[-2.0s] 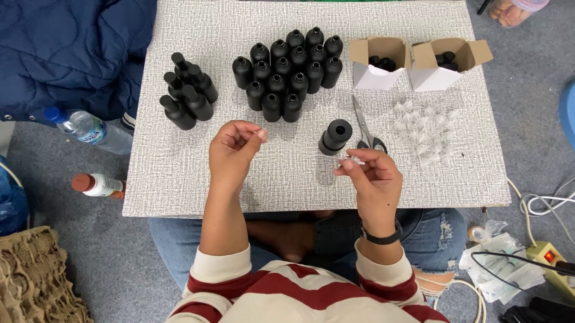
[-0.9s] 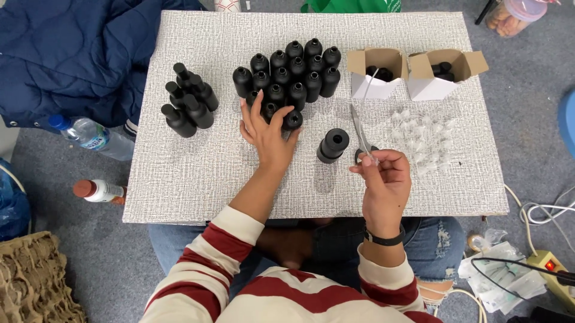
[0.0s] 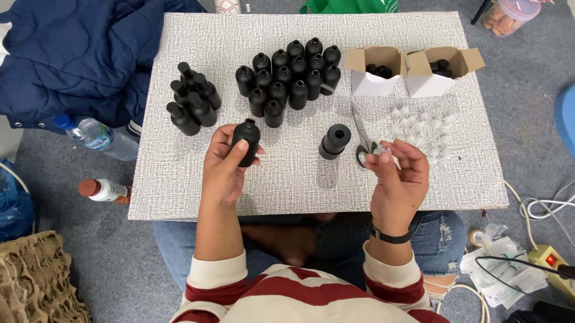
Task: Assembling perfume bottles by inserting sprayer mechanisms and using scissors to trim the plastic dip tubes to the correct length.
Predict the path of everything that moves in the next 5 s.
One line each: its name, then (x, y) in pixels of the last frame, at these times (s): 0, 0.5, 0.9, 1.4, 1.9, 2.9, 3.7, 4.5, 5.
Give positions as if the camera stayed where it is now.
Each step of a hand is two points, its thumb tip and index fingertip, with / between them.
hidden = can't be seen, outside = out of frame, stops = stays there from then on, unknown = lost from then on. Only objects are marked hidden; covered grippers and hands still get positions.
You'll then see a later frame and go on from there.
matte black perfume bottle: (245, 143) (260, 147) (266, 151) (263, 151) (269, 156) (276, 168) (272, 168) (284, 176) (284, 177)
clear sprayer pump with dip tube: (377, 149) (422, 141) (404, 152) (395, 158) (374, 160) (351, 170) (332, 170) (316, 180) (316, 180)
left hand: (242, 142)/(240, 129) (257, 149)/(258, 132) (262, 147)/(267, 134) (259, 146)/(264, 135) (269, 151)/(272, 140) (283, 167)/(284, 155) (280, 167)/(279, 155) (291, 175)/(293, 164) (291, 173)/(294, 165)
right hand: (387, 154)/(397, 144) (419, 152)/(443, 145) (406, 161)/(421, 153) (400, 166)/(414, 159) (380, 167)/(389, 160) (355, 169)/(354, 165) (335, 171)/(332, 167) (319, 180)/(314, 177) (318, 181)/(314, 176)

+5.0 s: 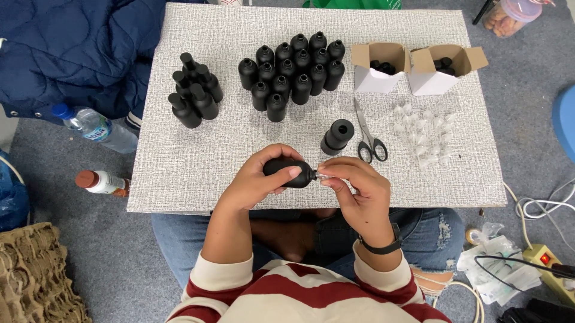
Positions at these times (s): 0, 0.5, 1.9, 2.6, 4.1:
clear sprayer pump with dip tube: (323, 176) (322, 177) (312, 181) (315, 176) (306, 177)
left hand: (296, 168)/(299, 161) (295, 169)/(299, 164) (294, 160)/(298, 169) (294, 151)/(296, 164) (288, 181)/(292, 172)
right hand: (324, 177)/(320, 172) (327, 176)/(320, 172) (326, 178)/(312, 181) (316, 172)/(311, 169) (311, 173)/(308, 172)

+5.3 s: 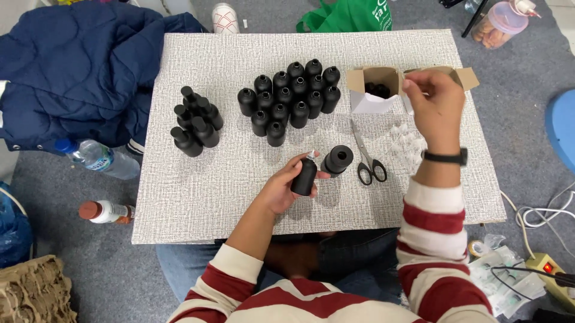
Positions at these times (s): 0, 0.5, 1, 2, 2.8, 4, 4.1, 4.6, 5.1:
right hand: (409, 83)/(412, 78) (374, 91)/(371, 87) (375, 85)/(374, 87) (374, 82)/(373, 82) (378, 81)/(370, 80) (378, 87)/(374, 75) (379, 87)/(375, 74) (381, 85)/(378, 83) (386, 77)/(379, 77)

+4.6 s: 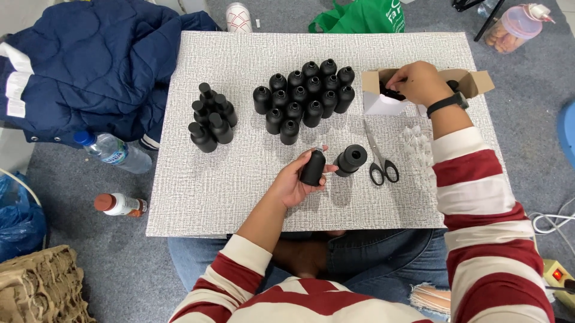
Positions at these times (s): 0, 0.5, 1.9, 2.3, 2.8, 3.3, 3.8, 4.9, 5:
small black sprayer collar cap: hidden (397, 87) (401, 77) (404, 77) (407, 76) (412, 79) (419, 79) (394, 111) (393, 115)
right hand: (394, 88)/(391, 86) (400, 81)/(393, 80) (401, 75)/(409, 75) (401, 83)/(408, 75) (410, 81)/(412, 73) (419, 83)/(413, 72) (426, 79)/(422, 69) (400, 116)/(405, 102) (401, 120)/(405, 108)

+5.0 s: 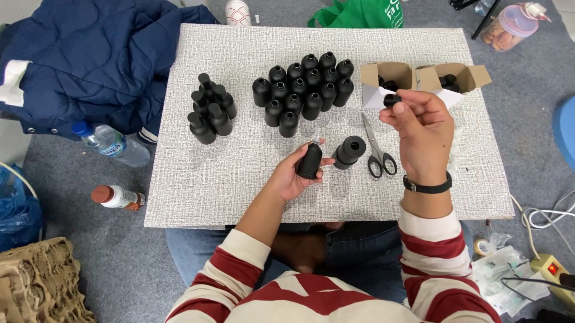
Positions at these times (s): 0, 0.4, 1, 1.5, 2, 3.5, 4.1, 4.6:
matte black perfume bottle: (309, 161) (306, 162) (286, 158) (288, 160) (297, 164) (310, 177) (309, 182) (310, 194)
clear sprayer pump with dip tube: (315, 142) (311, 142) (289, 133) (295, 131) (309, 133) (334, 147) (334, 155) (335, 175)
small black sprayer collar cap: (392, 100) (401, 109) (397, 123) (394, 127) (390, 128) (363, 140) (353, 150) (345, 171)
left hand: (305, 144)/(321, 139) (300, 146)/(316, 139) (276, 141)/(294, 132) (277, 142)/(299, 127) (292, 146)/(313, 128) (306, 157)/(331, 142) (307, 161)/(328, 152) (314, 177)/(329, 173)
right hand: (400, 105)/(404, 93) (413, 111)/(410, 114) (409, 117)/(408, 123) (406, 120)/(405, 127) (404, 123)/(401, 129) (362, 151)/(376, 132) (354, 159)/(360, 138) (351, 177)/(346, 160)

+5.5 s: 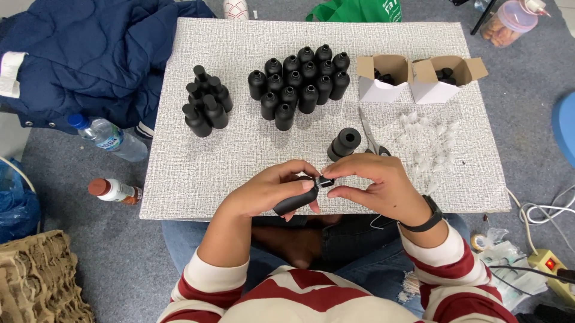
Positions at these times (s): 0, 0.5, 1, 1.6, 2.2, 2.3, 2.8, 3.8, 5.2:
matte black perfume bottle: (296, 197) (297, 191) (298, 193) (298, 201) (303, 194) (304, 194) (301, 180) (308, 160) (307, 143)
clear sprayer pump with dip tube: (318, 183) (319, 185) (319, 188) (318, 196) (322, 189) (323, 188) (323, 176) (329, 158) (331, 131)
small black sprayer collar cap: (326, 181) (326, 183) (327, 186) (326, 195) (330, 186) (331, 185) (332, 173) (337, 155) (337, 130)
left hand: (306, 184)/(318, 179) (304, 204)/(314, 182) (305, 201)/(314, 183) (304, 209)/(311, 195) (308, 201)/(318, 183) (309, 201)/(319, 182) (310, 186)/(320, 173) (316, 168)/(321, 160) (316, 135)/(327, 131)
right hand: (332, 190)/(327, 175) (331, 188)/(327, 174) (329, 187)/(326, 181) (330, 194)/(323, 192) (334, 189)/(332, 175) (334, 189)/(333, 175) (337, 180)/(333, 163) (340, 153)/(341, 155) (342, 129)/(335, 124)

